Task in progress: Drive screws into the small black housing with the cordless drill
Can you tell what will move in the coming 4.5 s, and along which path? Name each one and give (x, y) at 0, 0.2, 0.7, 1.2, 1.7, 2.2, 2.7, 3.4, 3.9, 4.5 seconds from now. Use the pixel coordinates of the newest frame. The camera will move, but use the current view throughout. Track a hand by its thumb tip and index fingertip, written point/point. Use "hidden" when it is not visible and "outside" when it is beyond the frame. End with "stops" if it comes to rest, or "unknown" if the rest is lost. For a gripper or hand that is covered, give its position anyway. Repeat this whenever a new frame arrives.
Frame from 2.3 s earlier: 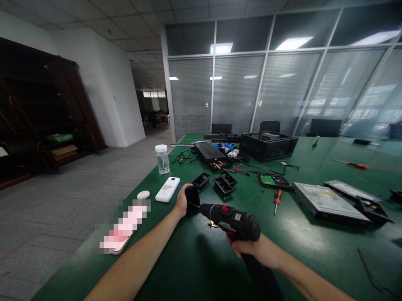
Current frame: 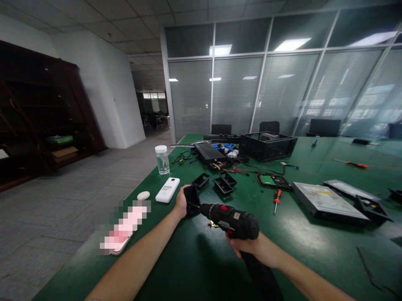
right hand: (229, 243)/(229, 244) (229, 244)/(230, 243) (230, 244)/(228, 243) (230, 245)/(229, 243) (230, 245)/(229, 244) (231, 248)/(230, 245) (235, 246)/(231, 245) (236, 250)/(231, 245) (237, 246)/(233, 247) (236, 247)/(233, 247)

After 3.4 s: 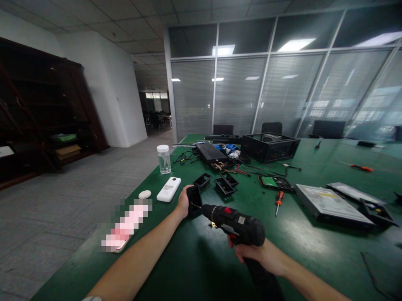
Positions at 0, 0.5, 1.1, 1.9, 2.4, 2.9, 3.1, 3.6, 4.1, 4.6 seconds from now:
right hand: (237, 252)/(232, 246) (238, 248)/(235, 249) (237, 248)/(234, 249) (234, 248)/(233, 245) (234, 247)/(232, 246) (234, 244)/(233, 245) (234, 247)/(232, 246) (234, 249)/(230, 246) (235, 250)/(225, 234) (234, 253)/(229, 245)

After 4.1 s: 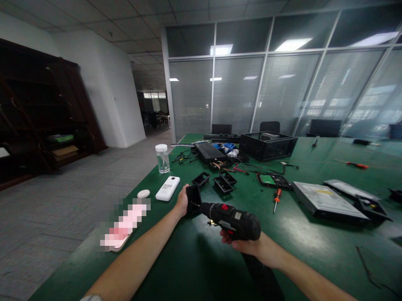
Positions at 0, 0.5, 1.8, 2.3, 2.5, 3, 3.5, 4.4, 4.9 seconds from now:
right hand: (233, 246)/(223, 231) (233, 249)/(227, 241) (236, 250)/(226, 239) (236, 248)/(227, 237) (237, 247)/(228, 237) (235, 251)/(227, 242) (235, 250)/(229, 244) (228, 251)/(228, 246) (231, 247)/(230, 242)

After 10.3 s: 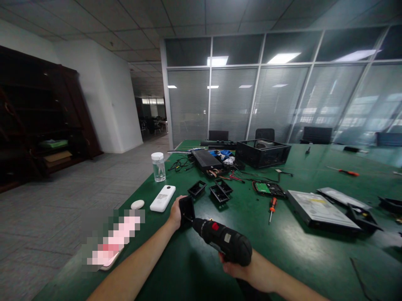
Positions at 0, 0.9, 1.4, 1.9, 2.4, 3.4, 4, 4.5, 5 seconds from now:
right hand: (227, 273)/(222, 265) (231, 270)/(221, 257) (231, 272)/(221, 257) (232, 270)/(221, 256) (232, 268)/(223, 260) stops

